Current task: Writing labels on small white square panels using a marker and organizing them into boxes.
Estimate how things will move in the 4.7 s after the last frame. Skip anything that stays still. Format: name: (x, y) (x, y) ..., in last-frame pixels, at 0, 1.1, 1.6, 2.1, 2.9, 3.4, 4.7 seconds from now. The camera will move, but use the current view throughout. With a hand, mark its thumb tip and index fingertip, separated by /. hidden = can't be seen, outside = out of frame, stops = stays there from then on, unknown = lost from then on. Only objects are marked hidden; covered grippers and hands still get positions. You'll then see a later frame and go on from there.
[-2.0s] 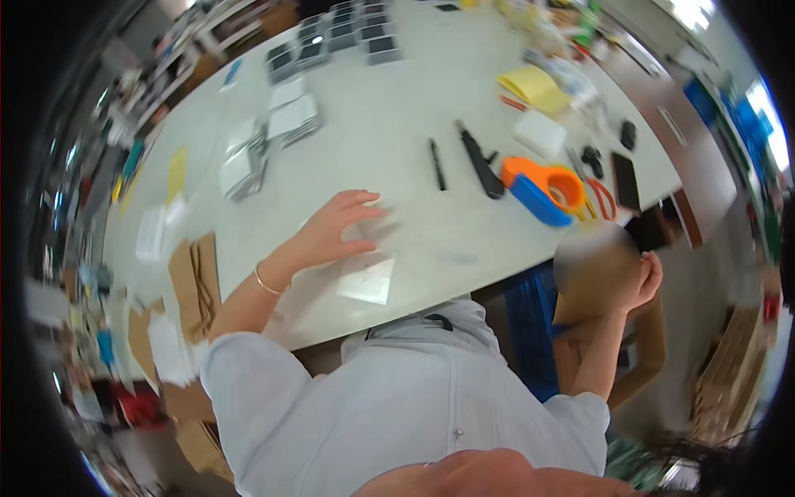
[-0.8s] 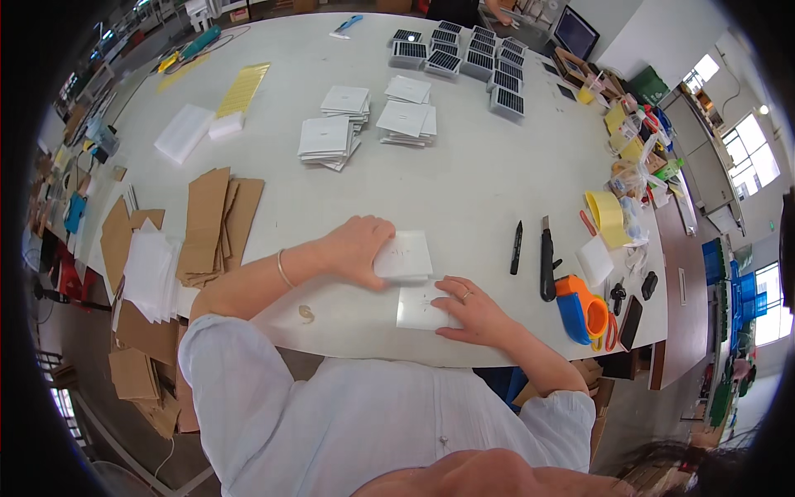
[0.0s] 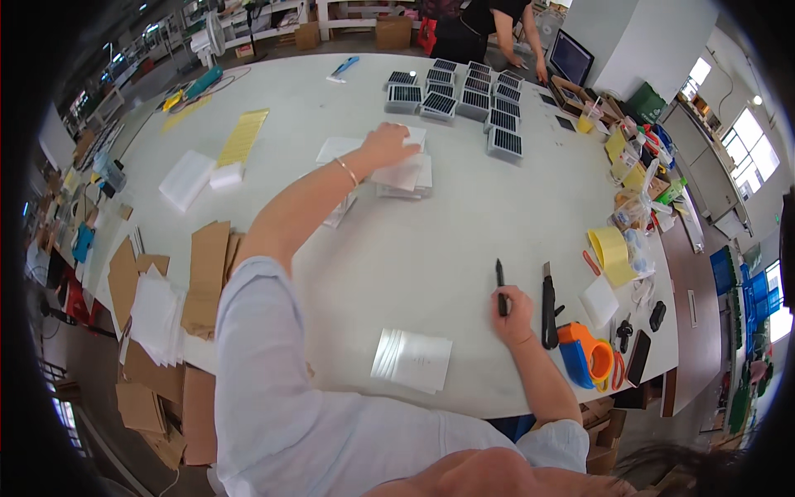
black marker: (501, 288) (511, 269) (467, 291) (468, 276) (468, 282) (472, 286) (473, 301)
tall stack of white square panels: (402, 175) (422, 254) (425, 295) stops
stack of white square panels: (405, 139) (422, 209) (424, 235) stops
left hand: (418, 154)/(408, 139) (435, 190)/(412, 195) (409, 221)/(384, 205) (431, 278)/(400, 263) (433, 320)/(422, 269) stops
right hand: (494, 296)/(498, 291) (494, 278)/(504, 262) (454, 308)/(458, 287) (463, 277)/(468, 258) (453, 262)/(453, 269) (446, 267)/(455, 281) (446, 283)/(457, 298)

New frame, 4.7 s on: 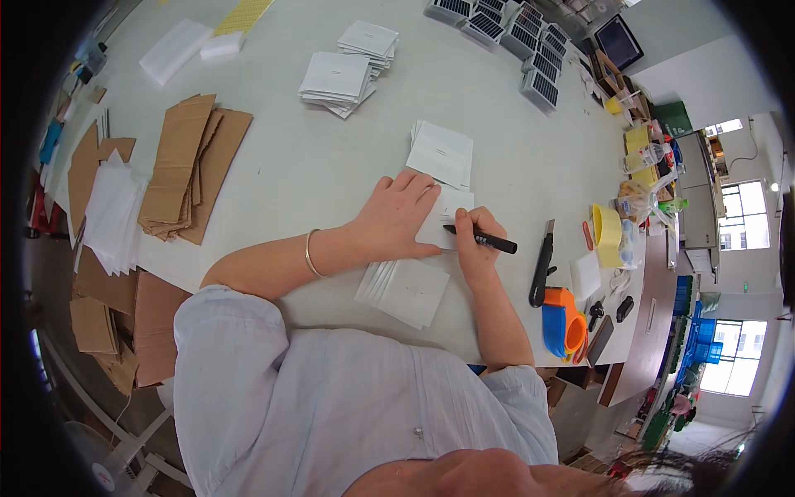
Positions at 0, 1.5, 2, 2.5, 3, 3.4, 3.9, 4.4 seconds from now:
black marker: (482, 239) (490, 227) (486, 236) (510, 230) (481, 218) (480, 218) (481, 230) (508, 227)
white square panel: hidden (441, 217) (441, 217) (441, 251) (420, 301) stops
white square panel: hidden hidden hidden hidden (439, 217) (439, 217) (439, 217) (440, 238)
left hand: (431, 249)/(434, 192) (425, 249)/(429, 208) (424, 251)/(429, 208) (422, 285)/(433, 242) (424, 248)/(426, 209) (422, 247)/(423, 208) (424, 247)/(424, 206) (423, 270)/(429, 226)
right hand: (458, 211)/(463, 229) (466, 201)/(471, 219) (461, 210)/(468, 229) (502, 202)/(498, 220) (456, 193)/(462, 209) (454, 194)/(461, 208) (456, 205)/(462, 223) (497, 198)/(493, 215)

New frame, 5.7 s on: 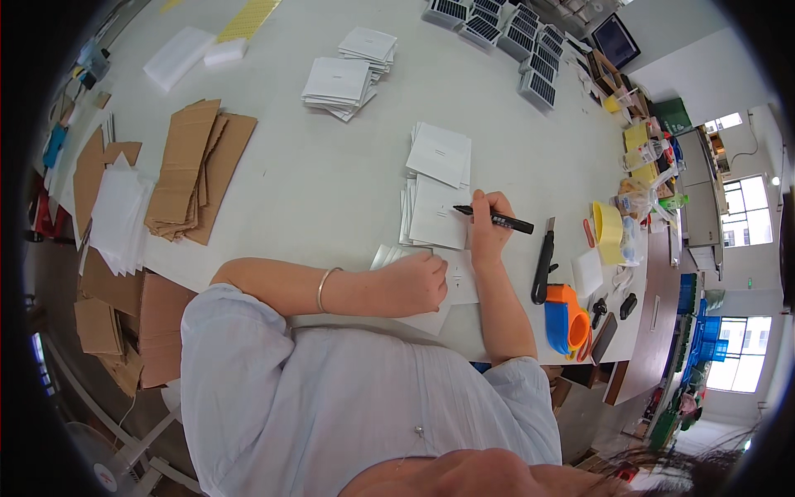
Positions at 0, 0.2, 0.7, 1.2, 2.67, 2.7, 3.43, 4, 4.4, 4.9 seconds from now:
black marker: (494, 217) (507, 216) (489, 224) (482, 230) (481, 209) (481, 209) (486, 225) (497, 225) (504, 224) (478, 216)
white square panel: (456, 276) (458, 277) (432, 299) (432, 299) hidden hidden hidden hidden hidden hidden
white square panel: hidden hidden hidden hidden (439, 216) (439, 216) (439, 216) (439, 216) (441, 219) (431, 295)
left hand: (427, 305)/(431, 281) (423, 300)/(429, 293) (424, 264)/(427, 233) (429, 245)/(425, 206) (422, 252)/(424, 221) (422, 253)/(423, 221) (426, 250)/(423, 218) stops
right hand: (475, 193)/(477, 209) (491, 188)/(490, 205) (465, 199)/(470, 220) (458, 205)/(464, 223) (457, 186)/(462, 203) (456, 187)/(462, 203) (461, 201)/(467, 219) unknown

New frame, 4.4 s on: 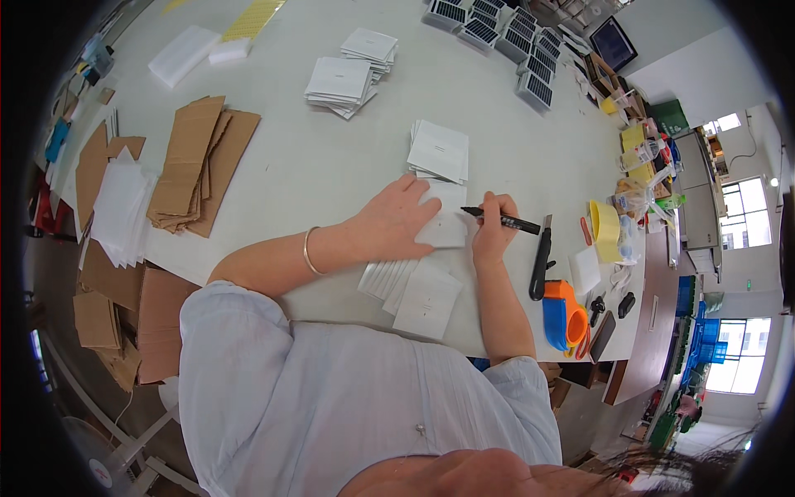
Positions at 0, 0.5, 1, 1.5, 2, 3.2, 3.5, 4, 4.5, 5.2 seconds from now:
black marker: (502, 220) (476, 212) (481, 220) (478, 221) (493, 210) (477, 220) (491, 220) (476, 207) (480, 216) (474, 223)
white square panel: (440, 215) (430, 290) (430, 290) (430, 290) hidden hidden hidden hidden hidden hidden
white square panel: hidden (437, 210) (437, 210) (437, 210) (431, 283) (431, 294) (431, 294) hidden hidden hidden
white square panel: hidden hidden hidden hidden (437, 210) (437, 210) (440, 213) (437, 297) stops
left hand: (426, 250)/(426, 209) (427, 246)/(422, 209) (423, 241)/(420, 204) (422, 241)/(420, 205) (412, 310)/(416, 273) (422, 243)/(422, 205) (421, 246)/(421, 208) (423, 245)/(424, 212) (419, 247)/(418, 220) (425, 242)/(426, 210)
right hand: (482, 194)/(483, 212) (452, 188)/(458, 205) (457, 198)/(462, 213) (454, 199)/(462, 217) (475, 186)/(478, 205) (453, 198)/(460, 216) (468, 196)/(471, 214) (454, 186)/(459, 200) (457, 194)/(462, 211) (451, 200)/(459, 218)

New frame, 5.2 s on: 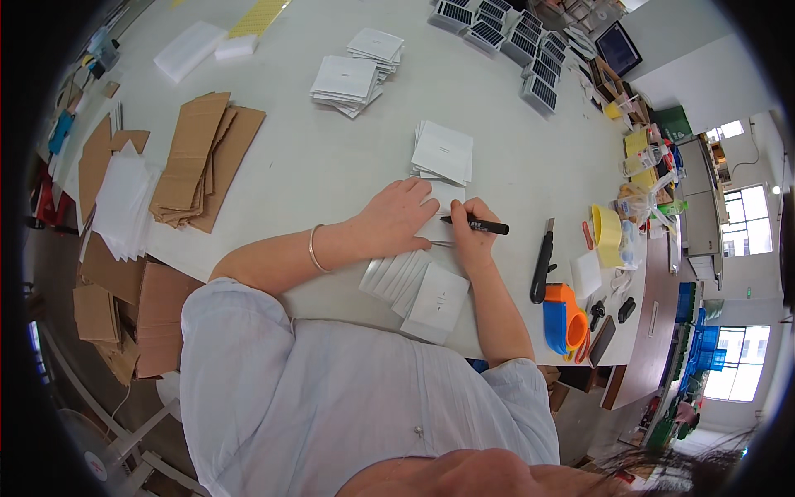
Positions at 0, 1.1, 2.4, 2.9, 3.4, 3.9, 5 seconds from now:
black marker: (476, 225) (471, 212) (488, 210) (473, 210) (474, 221) (484, 222) (471, 206)
white square panel: hidden (439, 211) (447, 295) (462, 322) stops
left hand: (426, 243)/(428, 211) (421, 243)/(423, 207) (422, 308)/(426, 271) (422, 244)/(419, 218) (422, 243)/(419, 218) (421, 241)/(422, 213) (418, 239)/(413, 216)
right hand: (454, 201)/(462, 219) (447, 191)/(453, 204) (468, 187)/(472, 204) (449, 188)/(456, 202) (450, 200)/(458, 217) (462, 199)/(467, 217) (447, 185)/(452, 198)

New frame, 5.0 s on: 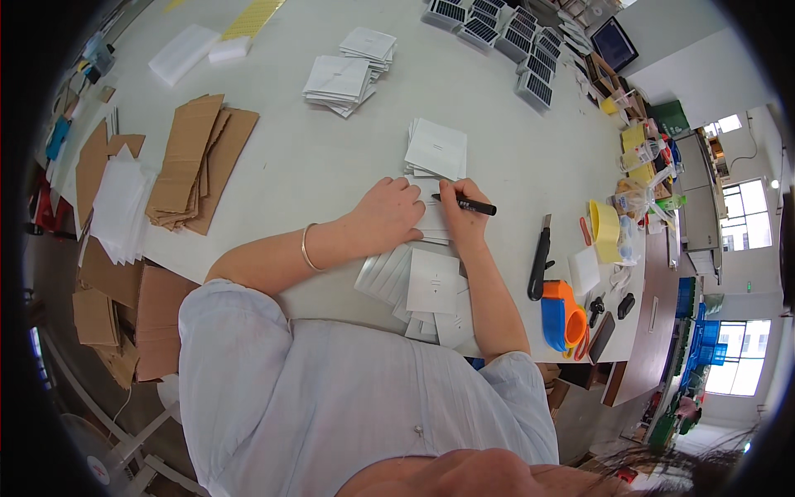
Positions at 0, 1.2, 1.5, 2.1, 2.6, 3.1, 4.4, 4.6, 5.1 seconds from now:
black marker: (466, 204) (483, 217) (485, 209) (466, 209) (470, 218) (477, 218) (471, 210) (469, 209) (472, 217)
white square panel: (432, 209) (432, 209) (437, 267) (436, 278) (436, 278) (436, 278) hidden hidden hidden
left hand: (414, 238)/(408, 215) (414, 236)/(413, 209) (414, 290)/(415, 260) (409, 240)/(411, 212) (414, 241)/(413, 211) (415, 241)/(416, 208) (406, 244)/(408, 216) (409, 243)/(409, 215) (413, 244)/(411, 211)
right hand: (442, 183)/(447, 196) (460, 194)/(464, 211) (471, 185)/(472, 203) (441, 190)/(448, 204) (445, 199)/(453, 216) (451, 198)/(459, 216) (447, 189)/(454, 204) (446, 187)/(452, 203) (448, 196)/(455, 215)

